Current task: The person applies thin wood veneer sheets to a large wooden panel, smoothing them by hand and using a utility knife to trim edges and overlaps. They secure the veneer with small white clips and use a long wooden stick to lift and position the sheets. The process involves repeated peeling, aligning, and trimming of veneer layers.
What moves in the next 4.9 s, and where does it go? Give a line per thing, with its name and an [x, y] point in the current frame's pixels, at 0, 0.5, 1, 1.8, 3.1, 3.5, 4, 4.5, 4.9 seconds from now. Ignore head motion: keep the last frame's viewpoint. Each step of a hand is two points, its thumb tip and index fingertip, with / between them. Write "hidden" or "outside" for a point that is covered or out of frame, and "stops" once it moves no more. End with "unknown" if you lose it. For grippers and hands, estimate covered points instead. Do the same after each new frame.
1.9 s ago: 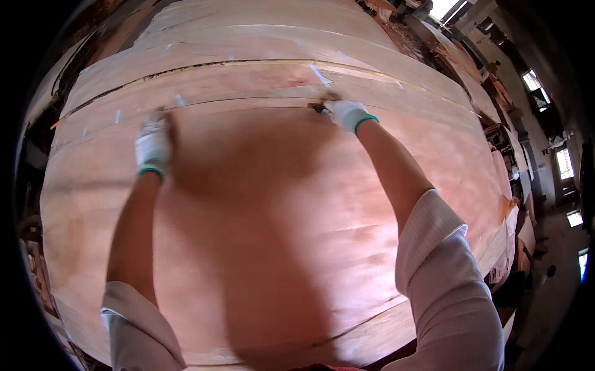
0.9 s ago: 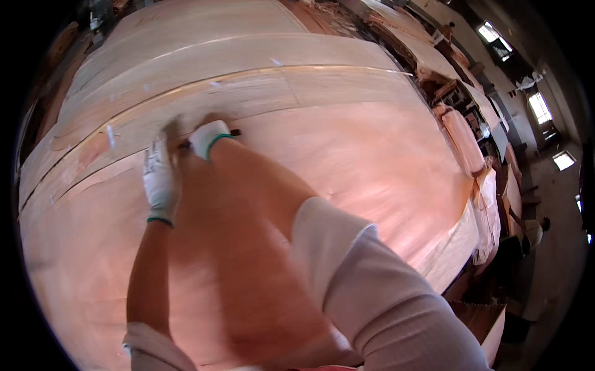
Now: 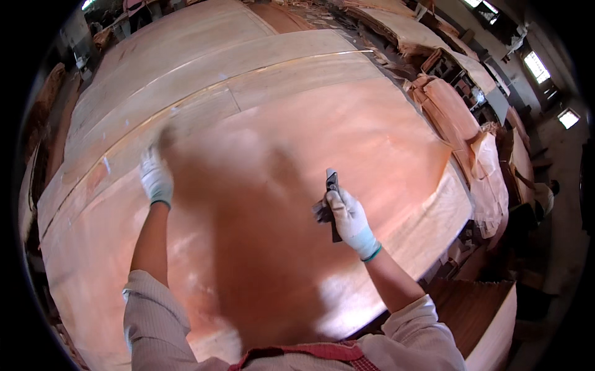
dark utility knife: [334, 204] [233, 336] [115, 331] [121, 317] [92, 283] [108, 271] [163, 240] [230, 202] [297, 160]
left hand: [163, 162]/[152, 145] [184, 347]/[172, 335] [113, 357]/[105, 352] [62, 290]/[59, 289] [69, 289]/[64, 282] [89, 281]/[83, 271] [113, 262]/[106, 249] [177, 227]/[171, 211] [250, 190]/[243, 174]
right hand: [334, 193]/[324, 200] [223, 327]/[225, 328] [118, 336]/[118, 331] [118, 315]/[121, 310] [91, 285]/[94, 285] [107, 275]/[111, 271] [160, 242]/[165, 239] [233, 204]/[235, 201] [301, 161]/[297, 160]

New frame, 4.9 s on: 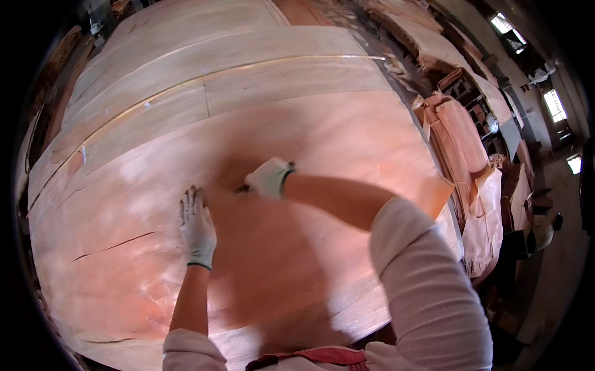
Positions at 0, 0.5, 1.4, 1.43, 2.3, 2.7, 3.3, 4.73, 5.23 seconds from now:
dark utility knife: [263, 179] [351, 87] [379, 108] [378, 107] [333, 96] [330, 95] [470, 90] hidden [423, 257]
large pink veneer sheet: [228, 237] [228, 237] [228, 237] [228, 237] [228, 237] [228, 237] [228, 237] [259, 259] [195, 303]
veneer piece with long thin tail: hidden [311, 127] [282, 123] [281, 123] [268, 129] [275, 125] [372, 137] hidden [220, 225]
left hand: [204, 209]/[198, 190] [208, 201]/[204, 184] [204, 208]/[198, 189] [204, 208]/[198, 189] [198, 200]/[189, 183] [218, 115]/[215, 90] [284, 178]/[280, 159] outside/[441, 342] [43, 271]/[39, 237]
right hand: [267, 182]/[265, 178] [347, 92]/[349, 89] [385, 114]/[384, 103] [386, 114]/[385, 102] [341, 100]/[341, 93] [336, 99]/[337, 94] [459, 93]/[460, 91] unknown

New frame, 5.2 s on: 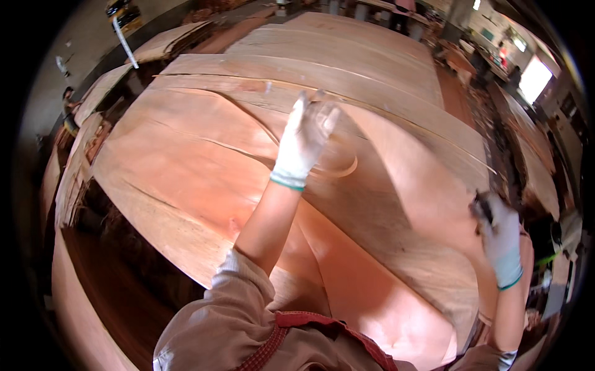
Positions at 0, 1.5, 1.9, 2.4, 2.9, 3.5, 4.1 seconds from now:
dark utility knife: [483, 210] [373, 137] [363, 144] [384, 130] [429, 183] [452, 166] [387, 252]
veneer piece with long thin tail: [414, 176] [364, 158] [369, 162] [369, 162] [369, 162] [389, 166] [358, 170]
left hand: [299, 100]/[311, 90] [343, 123]/[343, 118] [348, 127]/[345, 119] [351, 128]/[344, 111] [354, 130]/[347, 116] [358, 130]/[356, 128] [338, 106]/[334, 107]
right hand: [477, 206]/[479, 206] [377, 142]/[378, 143] [366, 147]/[366, 148] [389, 135]/[388, 133] [429, 181]/[431, 173] [446, 170]/[451, 170] [381, 243]/[390, 231]

